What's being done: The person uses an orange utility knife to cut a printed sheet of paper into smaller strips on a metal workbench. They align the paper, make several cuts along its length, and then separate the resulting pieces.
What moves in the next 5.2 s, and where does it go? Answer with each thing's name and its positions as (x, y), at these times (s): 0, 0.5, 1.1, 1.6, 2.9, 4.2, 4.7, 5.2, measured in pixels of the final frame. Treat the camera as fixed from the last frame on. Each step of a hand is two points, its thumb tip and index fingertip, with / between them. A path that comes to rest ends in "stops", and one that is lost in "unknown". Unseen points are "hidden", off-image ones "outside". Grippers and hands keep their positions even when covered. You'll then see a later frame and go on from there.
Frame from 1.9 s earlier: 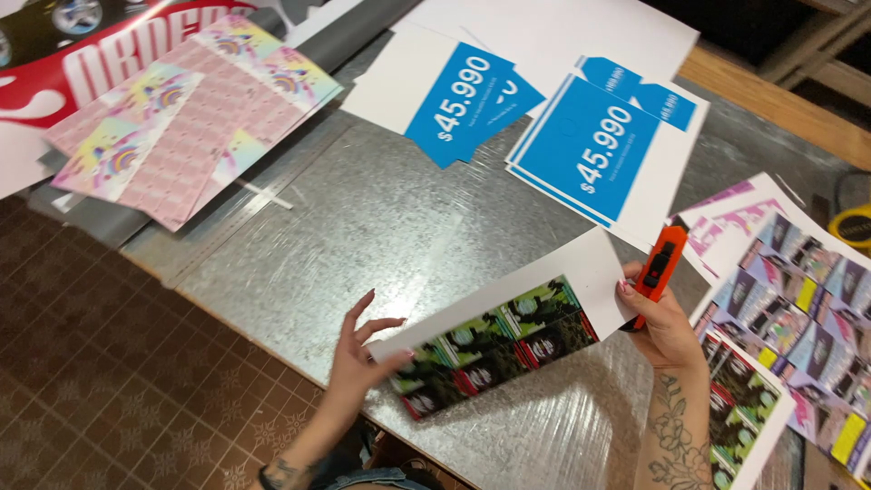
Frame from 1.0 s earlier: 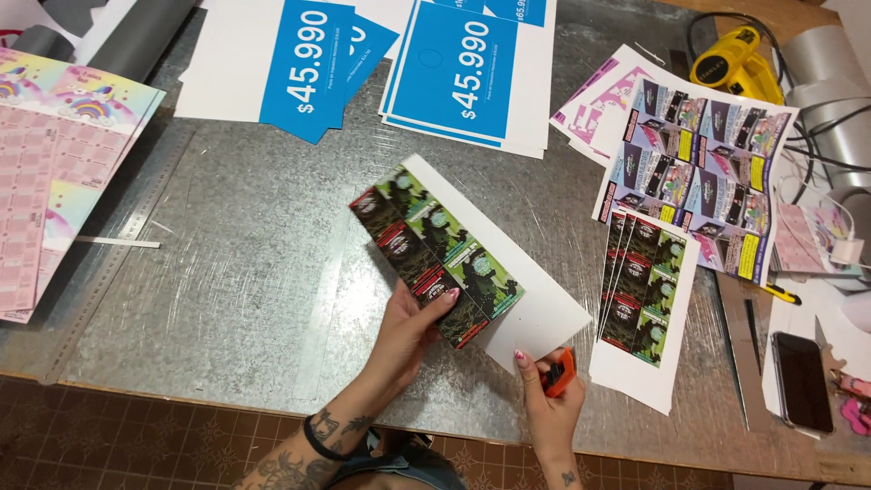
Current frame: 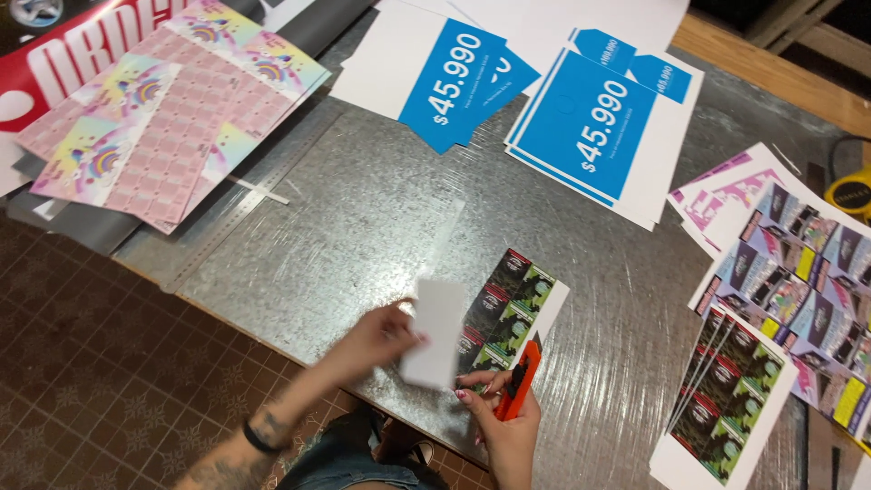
orange utility knife: (520, 380) (506, 429) (565, 323) (582, 378) outside stops
white rectangular paper offcut: (435, 332) (295, 229) stops
short metal ruler: (435, 259) (435, 259) (446, 309) (514, 351) (521, 363) (520, 378) (521, 377) (523, 385)
left hand: (425, 342)/(415, 332) (376, 387)/(374, 287) (352, 382)/(393, 381) (466, 440)/(494, 443) (498, 308)/(514, 278) (502, 317)/(514, 285) (502, 316)/(514, 288) (473, 373)/(515, 288)
right hand: (463, 389)/(489, 396) (495, 419)/(493, 412) (559, 332)/(559, 307) (564, 370)/(568, 342) (437, 486)/(442, 433) (445, 485)/(449, 440) stops

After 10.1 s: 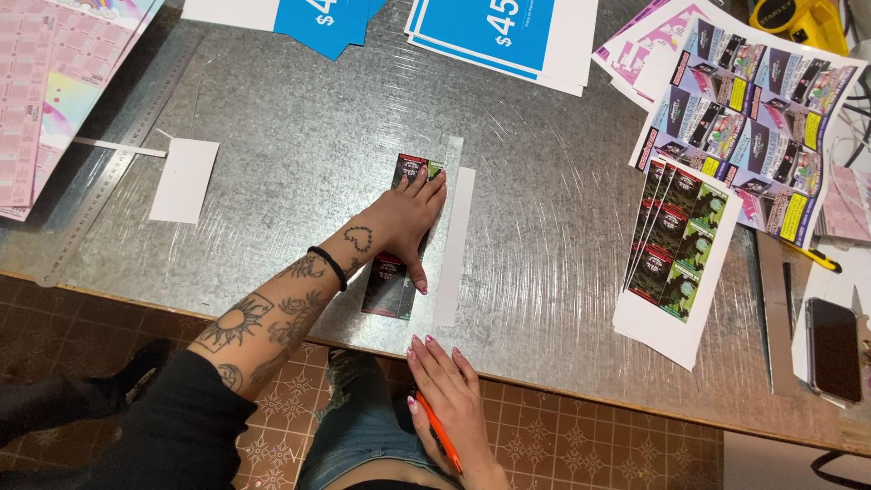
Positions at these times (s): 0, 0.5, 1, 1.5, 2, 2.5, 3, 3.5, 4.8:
orange utility knife: (438, 431) (439, 430) (441, 429) (455, 422) (506, 226) (471, 189) (462, 183) (450, 210) (465, 191)
right hand: (413, 392)/(408, 352) (413, 392)/(409, 351) (414, 393)/(407, 352) (416, 395)/(408, 354) (496, 257)/(503, 249) (474, 209)/(478, 180) (460, 198)/(470, 179) (448, 239)/(457, 214) (462, 222)/(471, 190)

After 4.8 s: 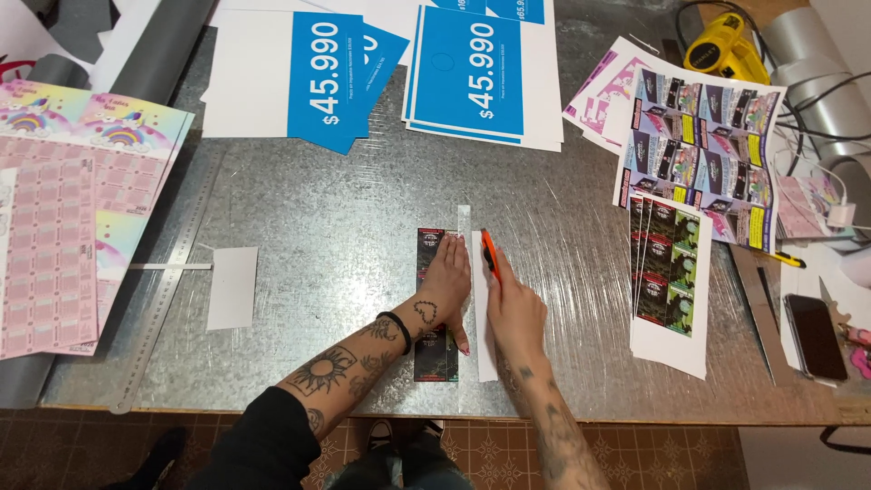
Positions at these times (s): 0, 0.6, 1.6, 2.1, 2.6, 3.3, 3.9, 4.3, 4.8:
orange utility knife: (491, 259) (489, 241) (482, 335) (520, 405) (480, 248) (480, 301) (503, 432) (506, 379) (517, 386)
right hand: (494, 286)/(495, 256) (492, 265)/(493, 239) (494, 366)/(491, 328) (535, 443)/(535, 394) (486, 272)/(487, 244) (488, 326)/(486, 296) (519, 466)/(520, 423) (520, 431)/(517, 388) (532, 427)/(531, 383)

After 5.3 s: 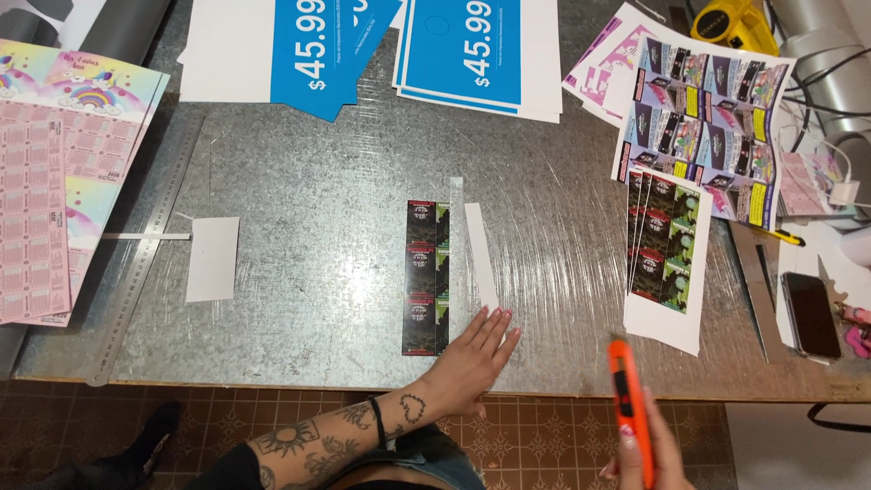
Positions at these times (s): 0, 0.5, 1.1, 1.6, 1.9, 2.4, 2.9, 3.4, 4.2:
orange utility knife: (627, 402) (552, 386) (546, 379) (552, 367) (598, 356) (500, 417) (468, 450) (417, 438) (430, 435)
long white paper strip: (480, 265) (480, 265) (480, 265) (481, 263) (351, 188) (239, 253) stops
short metal ruler: (459, 282) (459, 282) (459, 282) (459, 282) (459, 282) (459, 282) (456, 300) (422, 291) (427, 289)
left hand: (483, 419)/(521, 332) (487, 403)/(486, 312) (498, 393)/(488, 317) (479, 326)/(497, 296) (289, 242)/(281, 208) (230, 352)/(207, 290) (344, 348)/(342, 303) (426, 286)/(424, 226) (427, 281)/(431, 222)
right hand: (630, 434)/(656, 392) (565, 403)/(559, 377) (565, 394)/(554, 372) (570, 384)/(562, 357) (587, 385)/(593, 367) (480, 398)/(492, 411) (464, 405)/(456, 408) (410, 400)/(411, 395) (417, 399)/(427, 403)

